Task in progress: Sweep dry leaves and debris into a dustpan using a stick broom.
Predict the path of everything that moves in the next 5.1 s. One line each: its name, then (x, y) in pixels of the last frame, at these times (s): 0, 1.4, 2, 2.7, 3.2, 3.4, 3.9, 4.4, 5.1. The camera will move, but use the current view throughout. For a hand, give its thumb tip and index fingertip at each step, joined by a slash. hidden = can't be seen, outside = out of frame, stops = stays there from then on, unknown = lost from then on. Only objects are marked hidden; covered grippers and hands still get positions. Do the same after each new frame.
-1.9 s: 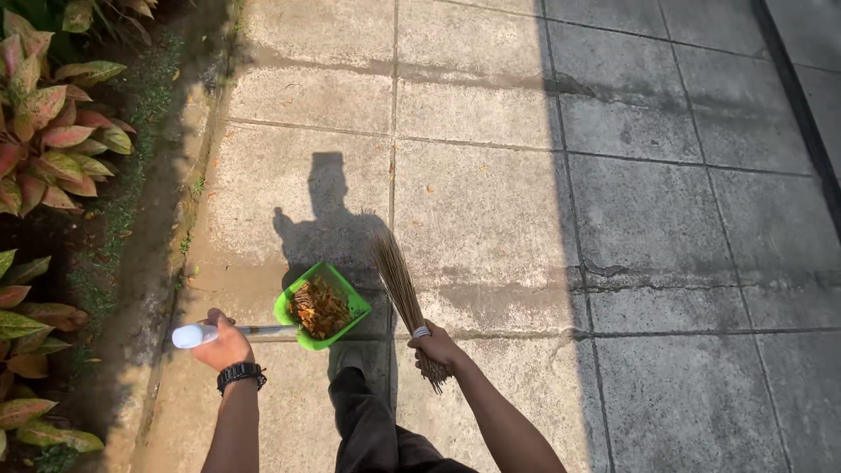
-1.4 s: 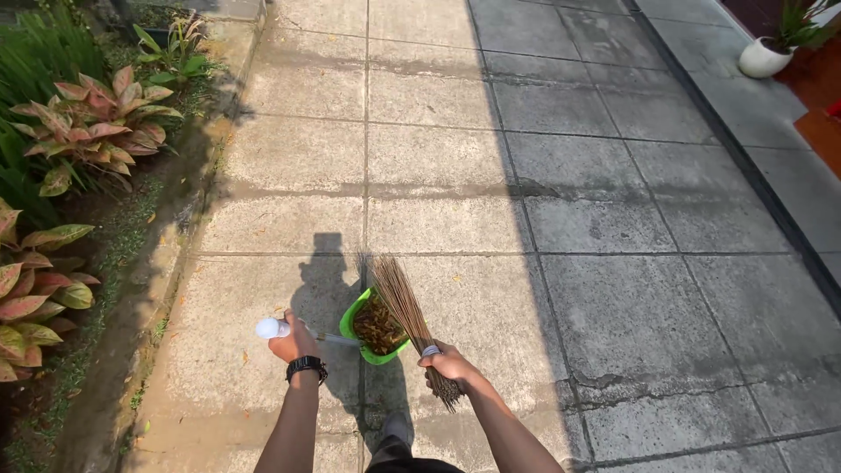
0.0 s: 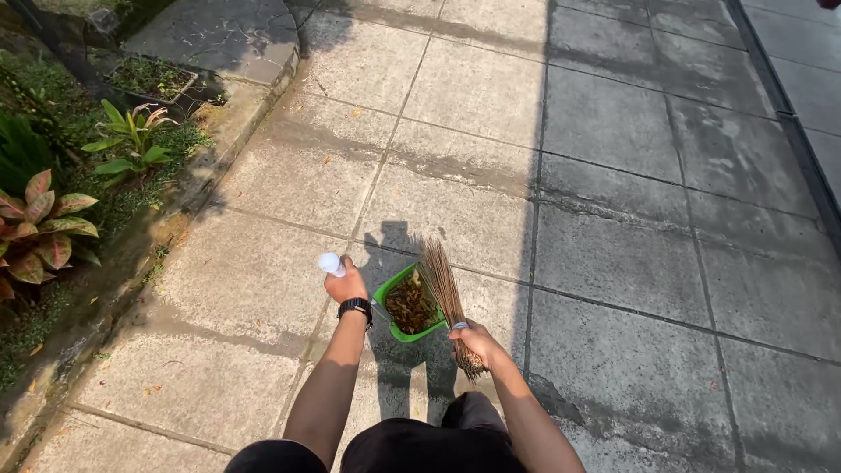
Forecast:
green long-handled dustpan: (410, 304) (450, 52) (425, 19) (372, 2) (357, 9) (364, 27) (368, 29) (366, 28) (328, 51)
brown stick broom: (448, 304) (481, 44) (443, 2) outside (336, 7) (335, 34) (353, 27) (360, 33) (321, 37)
left hand: (344, 257)/(346, 262) (409, 40)/(408, 45) (396, 25)/(400, 30) (372, 14)/(378, 16) (391, 10)/(395, 11) (392, 26)/(396, 26) (395, 31)/(400, 32) (392, 30)/(397, 32) (357, 53)/(362, 54)
right hand: (451, 334)/(451, 333) (491, 53)/(488, 57) (457, 7)/(456, 11) outside (350, 5)/(345, 9) (353, 29)/(346, 34) (373, 16)/(359, 22) (379, 19)/(364, 27) (338, 36)/(334, 39)

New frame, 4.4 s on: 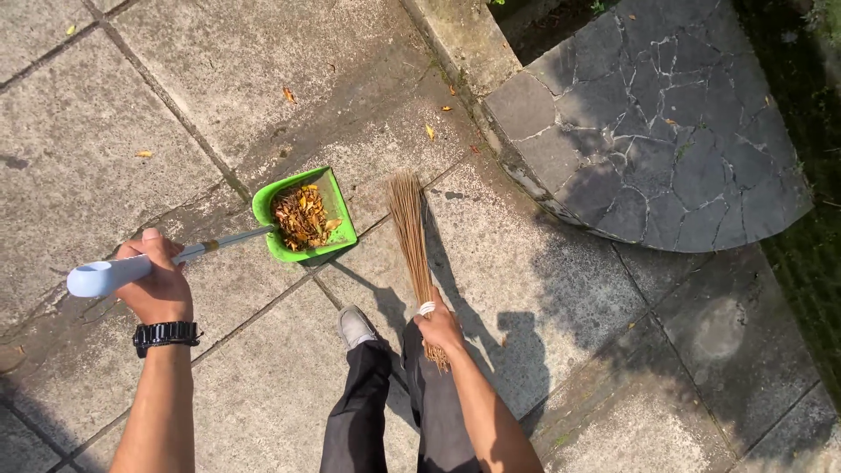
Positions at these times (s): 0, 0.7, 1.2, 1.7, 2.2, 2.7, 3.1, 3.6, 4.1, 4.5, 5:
green long-handled dustpan: (302, 217) (324, 107) (320, 77) (312, 71) (270, 41) (217, 6) outside outside outside outside outside
brown stick broom: (415, 263) (470, 194) (453, 152) (441, 153) (389, 149) (363, 98) (384, 60) (378, 113) (323, 105) (396, 10) outside
left hand: (149, 229)/(162, 251) (127, 73)/(136, 95) (139, 40)/(148, 60) (145, 27)/(155, 50) (115, 5)/(130, 36) outside outside outside outside outside outside
right hand: (413, 322)/(432, 288) (446, 222)/(457, 217) (442, 205)/(465, 185) (448, 204)/(467, 178) (401, 206)/(423, 176) (377, 158)/(389, 126) (380, 122)/(404, 97) (353, 163)/(380, 144) (308, 160)/(347, 141) (366, 58)/(407, 50) outside

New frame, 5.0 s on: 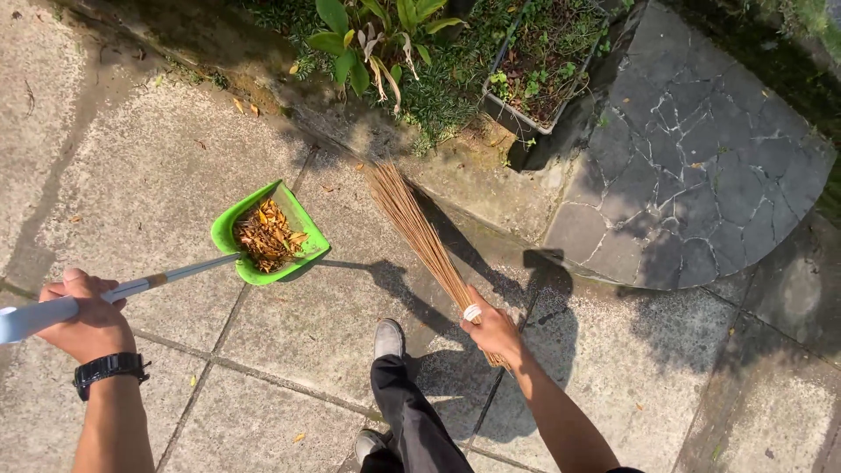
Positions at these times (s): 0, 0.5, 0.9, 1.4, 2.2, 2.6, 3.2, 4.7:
green long-handled dustpan: (267, 235) (238, 230) (147, 186) (116, 161) (70, 107) (11, 93) outside outside
brown stick broom: (431, 256) (405, 270) (376, 254) (337, 270) (326, 177) (271, 137) (278, 214) (15, 140)
left hand: (74, 276)/(90, 289) (52, 248)/(73, 270) outside outside outside outside outside outside
right hand: (463, 318)/(474, 277) (420, 340)/(443, 303) (350, 295)/(353, 295) (311, 339)/(346, 309) (307, 249)/(341, 211) (265, 216)/(296, 175) (243, 257)/(259, 250) (26, 204)/(56, 158)

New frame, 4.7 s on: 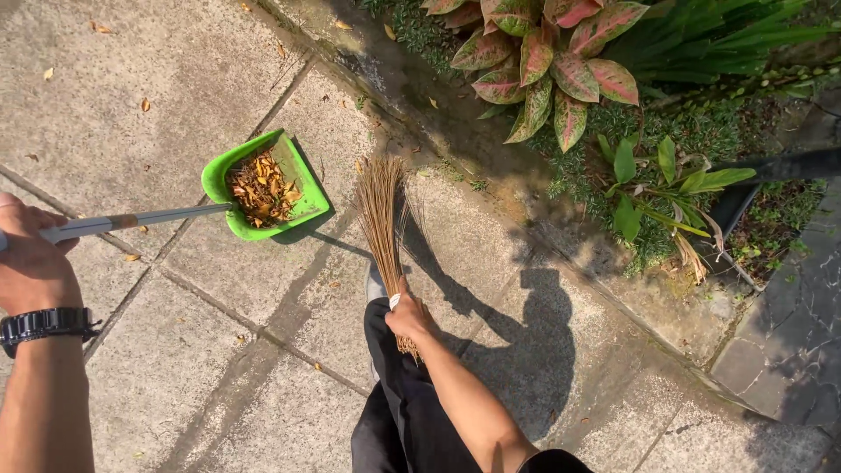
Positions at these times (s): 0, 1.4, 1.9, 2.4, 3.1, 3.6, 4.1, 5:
green long-handled dustpan: (263, 187) (220, 135) (208, 137) (196, 139) (106, 128) (85, 107) (49, 105) (42, 95)
brown stick broom: (386, 250) (399, 75) (368, 92) (397, 171) (271, 238) (275, 219) (265, 172) (250, 123)
left hand: (12, 216)/(51, 230) outside outside/(1, 200) outside/(3, 176) outside outside outside outside
right hand: (397, 311)/(413, 269) (420, 134)/(436, 95) (408, 158)/(403, 112) (410, 242)/(431, 202) (291, 308)/(317, 262) (290, 280)/(316, 238) (293, 230)/(309, 185) (308, 174)/(300, 135)

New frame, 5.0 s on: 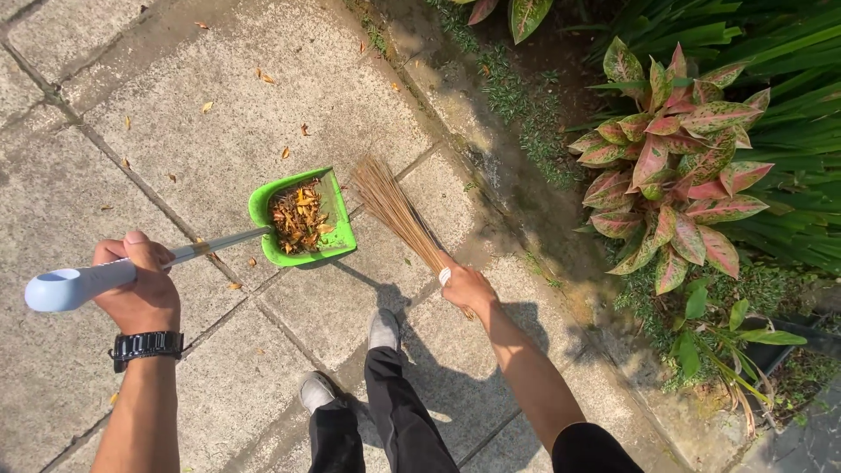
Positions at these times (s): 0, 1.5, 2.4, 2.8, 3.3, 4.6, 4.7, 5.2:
green long-handled dustpan: (300, 218) (285, 313) (175, 216) (157, 179) (157, 125) (135, 2) outside outside
brown stick broom: (410, 230) (441, 367) (324, 272) (336, 187) (382, 145) (301, 113) (326, 99) (361, 41)
left hand: (135, 235)/(146, 259) (175, 289)/(169, 306) outside outside outside outside outside outside
right hand: (454, 290)/(449, 249) (411, 401)/(437, 382) (350, 330)/(362, 285) (352, 243)/(363, 203) (383, 208)/(403, 174) (329, 165)/(350, 128) (335, 155)/(359, 123) (375, 114)/(396, 71)

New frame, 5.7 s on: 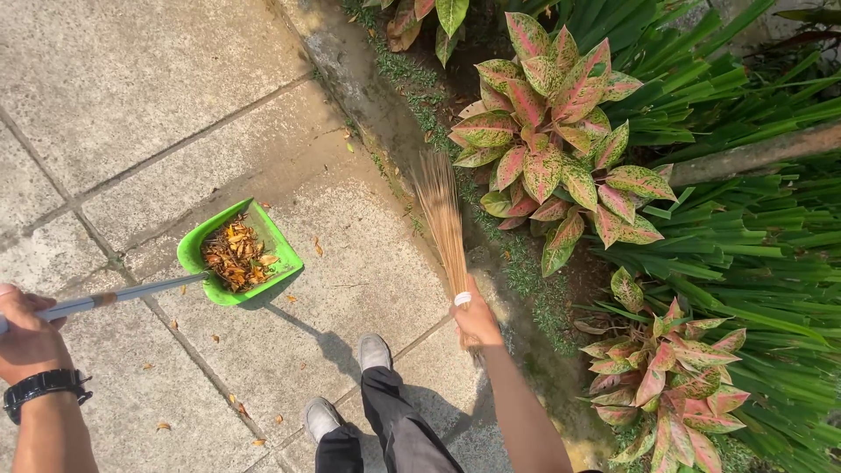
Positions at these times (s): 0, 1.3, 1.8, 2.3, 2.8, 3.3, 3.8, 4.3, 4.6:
green long-handled dustpan: (238, 254) (216, 249) (209, 263) (162, 319) (134, 348) (125, 321) (152, 278) (150, 278) (75, 264)
brown stick broom: (449, 246) (365, 229) (345, 283) (289, 336) (297, 392) (405, 329) (391, 320) (321, 278) (281, 282)
left hand: (12, 309)/(47, 313) (2, 325)/(18, 337) (16, 306)/(35, 328) outside outside outside outside outside outside
right hand: (449, 315)/(467, 276) (412, 271)/(405, 230) (389, 332)/(385, 289) (320, 395)/(330, 347) (296, 444)/(315, 399) (378, 371)/(396, 347) (368, 374)/(389, 336) (341, 343)/(354, 295) (308, 335)/(312, 292)

